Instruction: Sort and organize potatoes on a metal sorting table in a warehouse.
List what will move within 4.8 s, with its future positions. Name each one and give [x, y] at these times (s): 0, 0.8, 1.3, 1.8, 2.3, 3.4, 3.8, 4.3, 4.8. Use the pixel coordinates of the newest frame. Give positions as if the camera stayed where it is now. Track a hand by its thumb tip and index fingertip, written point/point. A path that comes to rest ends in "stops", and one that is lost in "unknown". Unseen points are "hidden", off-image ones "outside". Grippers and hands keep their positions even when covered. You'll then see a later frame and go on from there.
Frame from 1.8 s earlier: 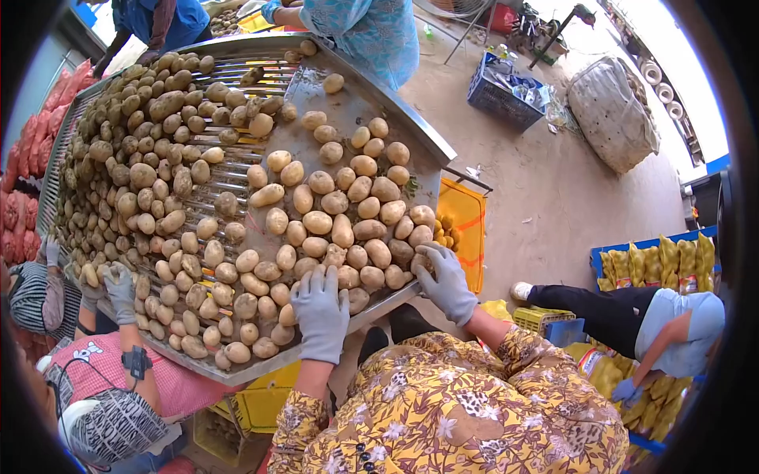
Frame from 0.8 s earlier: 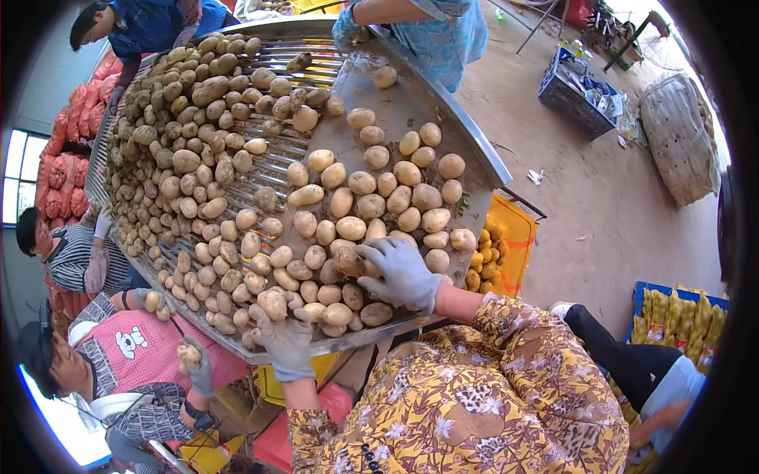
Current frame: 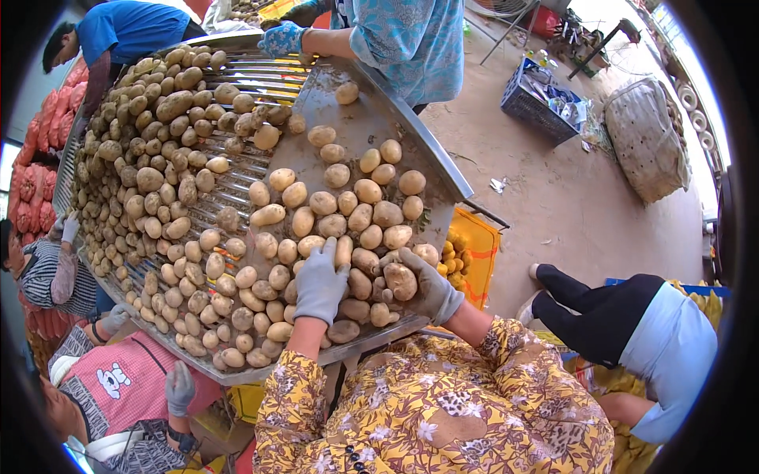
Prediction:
round tan potato: [298, 351] [269, 394] hidden hidden hidden hidden hidden hidden hidden
mottled oval potato: [401, 281] [261, 368] hidden hidden hidden hidden hidden hidden hidden
pale oval potato: hidden hidden hidden hidden hidden hidden [197, 283] [212, 330] [221, 325]
large round potato: hidden hidden hidden [146, 183] [146, 183] [146, 183] [146, 183] [162, 255] [218, 261]
left hand: [346, 265]/[332, 241] [235, 372]/[257, 354] [253, 392]/[238, 386] [327, 360]/[303, 333] [259, 321]/[240, 304] [189, 282]/[174, 284] [205, 286]/[191, 283] [205, 341]/[212, 329] [214, 338]/[222, 319]
right hand: [401, 251]/[386, 262] [428, 270]/[428, 250] [293, 344]/[276, 326] [351, 311]/[336, 291] [417, 289]/[431, 257] [289, 286]/[271, 272] [191, 253]/[183, 238] [203, 266]/[182, 242] [234, 224]/[224, 251]

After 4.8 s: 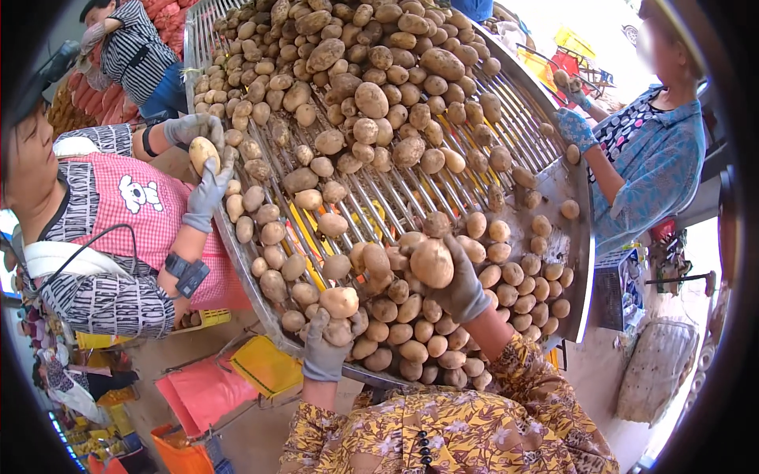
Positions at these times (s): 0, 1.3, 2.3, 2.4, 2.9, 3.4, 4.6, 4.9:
large oval potato: [371, 100] [371, 100] [371, 100] [371, 100] [377, 136] [408, 258] hidden hidden
left hand: [322, 310]/[340, 294] [342, 237]/[332, 216] [389, 182]/[383, 150] [421, 226]/[416, 190] [373, 151]/[365, 121] [404, 265]/[383, 238] [356, 221]/[347, 200] [360, 174]/[352, 171]
right hand: [447, 234]/[412, 243] [373, 305]/[369, 277] [417, 241]/[433, 215] [419, 239]/[434, 214] [417, 238]/[432, 213] [422, 270]/[428, 232] [398, 316]/[395, 298] [400, 317]/[397, 300]

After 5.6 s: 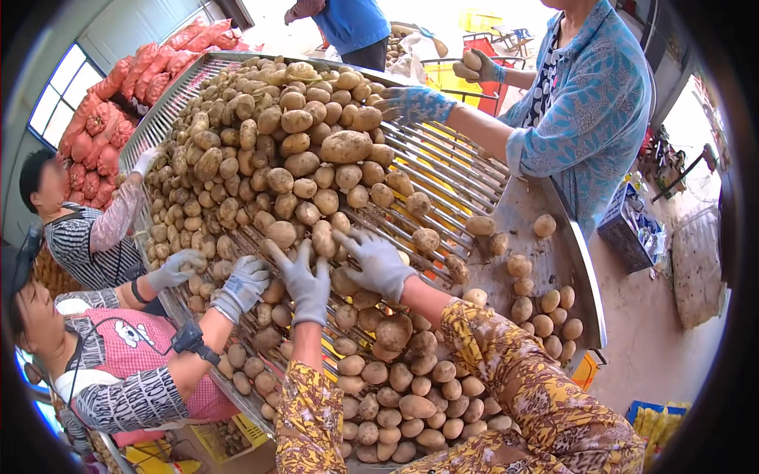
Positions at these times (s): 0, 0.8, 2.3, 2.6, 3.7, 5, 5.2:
large knobby potato: [393, 333] [428, 379] hidden hidden [476, 426] stops
blemished brown potato: hidden hidden [412, 376] [437, 435] outside hidden hidden
left hand: [319, 262]/[297, 243] [304, 257]/[286, 242] [412, 400]/[394, 372] [451, 443]/[426, 416] outside [412, 352]/[393, 328] [322, 380]/[340, 361]
right hand: [345, 273]/[342, 235] [440, 373]/[437, 362] [406, 398]/[407, 356] [440, 428]/[436, 415] [337, 469]/[332, 459] [378, 316]/[368, 303] [347, 326]/[334, 307]

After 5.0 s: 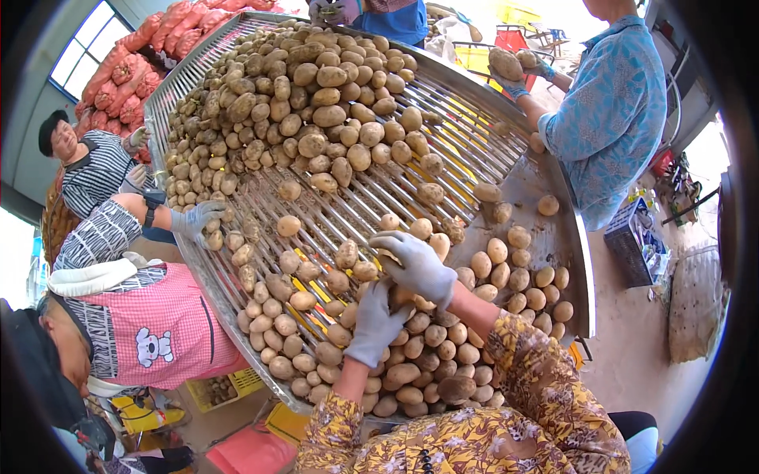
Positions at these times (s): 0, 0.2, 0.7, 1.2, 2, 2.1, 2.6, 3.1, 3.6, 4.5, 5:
pale round potato: hidden [344, 319] [334, 294] hidden hidden hidden hidden hidden hidden hidden hidden
oblong tan potato: hidden hidden [441, 304] [466, 357] [367, 447] [357, 454] hidden hidden hidden hidden hidden
round tan potato: hidden hidden hidden hidden hidden hidden [324, 388] [324, 388] [354, 403] [468, 444] hidden
left hand: [408, 302]/[394, 277] [319, 316]/[339, 301] [322, 260]/[330, 256] [379, 363]/[354, 345] [382, 434]/[379, 413] [340, 441]/[351, 426] [317, 420]/[299, 408] [304, 388]/[302, 380] [367, 412]/[348, 391] [464, 446]/[473, 431] [385, 373]/[362, 353]
right hand: [381, 259]/[374, 245] [350, 270]/[340, 250] [440, 284]/[420, 287] [492, 345]/[456, 351] [375, 445]/[367, 419] [367, 453]/[356, 430] [420, 421]/[418, 404] [420, 421]/[420, 404] [421, 427]/[419, 405] [473, 422]/[463, 424] [484, 355]/[485, 340]

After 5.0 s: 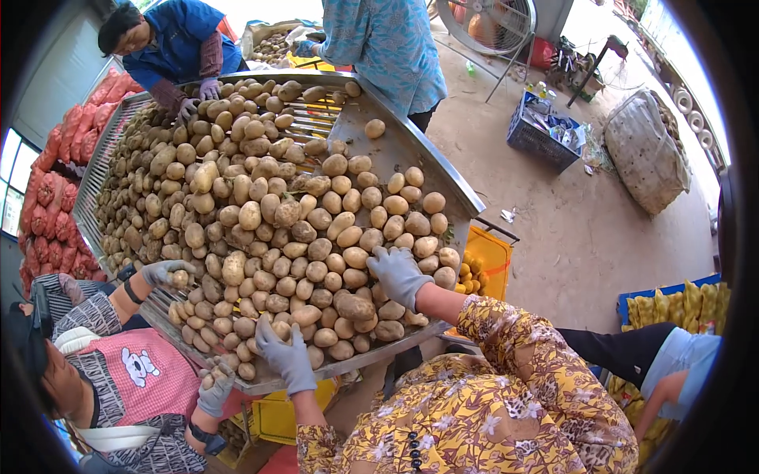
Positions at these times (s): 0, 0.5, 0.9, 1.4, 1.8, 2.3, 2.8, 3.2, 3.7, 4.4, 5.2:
smooth tan potato: hidden hidden hidden [354, 340] [315, 432] hidden hidden hidden hidden hidden hidden
long pale potato: hidden hidden hidden hidden hidden hidden hidden hidden hidden [407, 250] [454, 236]
left hand: [297, 326]/[267, 314] [308, 266]/[291, 254] [281, 313]/[264, 300] [356, 345]/[335, 322] [284, 428]/[297, 415] [275, 410]/[260, 409] [410, 333]/[381, 311] [454, 315]/[444, 291] [405, 297]/[397, 274] [376, 260]/[365, 242] [409, 228]/[386, 203]
right hand: [381, 278]/[374, 264] [366, 270]/[359, 255] [364, 267]/[356, 245] [367, 345]/[352, 319] [421, 341]/[407, 328] [447, 306]/[439, 291] [481, 280]/[473, 274] [476, 258]/[465, 257] [414, 234]/[410, 209] [474, 293]/[474, 274] [484, 262]/[466, 267]

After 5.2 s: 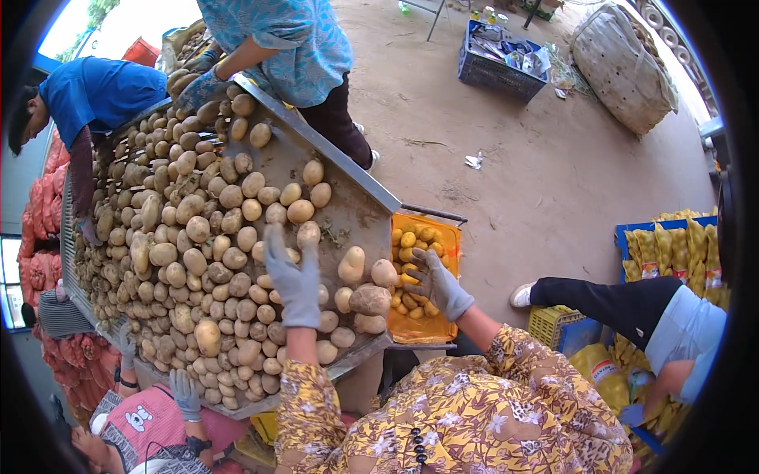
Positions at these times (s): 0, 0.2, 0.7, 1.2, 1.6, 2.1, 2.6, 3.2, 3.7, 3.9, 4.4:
large knobby potato: [370, 300] [370, 300] [370, 300] [370, 300] [370, 300] [370, 300] [370, 300] [312, 319] [309, 354] [326, 368] [296, 363]
scrap of plant debris: [334, 233] [334, 233] [334, 233] [374, 224] [406, 215] [446, 206] hidden hidden hidden hidden hidden
left hand: [314, 244]/[281, 224] [285, 222]/[262, 204] [298, 229]/[276, 208] [313, 196]/[291, 165] [321, 281]/[305, 260] [364, 238]/[359, 221] [530, 227]/[510, 187] [309, 325]/[297, 311] [318, 369]/[285, 344] [333, 389]/[300, 361] [272, 378]/[280, 349]
right hand: [428, 249]/[412, 252] [435, 245]/[425, 245] [415, 274]/[429, 267] [419, 276]/[434, 265] [424, 271]/[432, 263] [466, 224]/[469, 217] [705, 327]/[693, 341] outside unknown

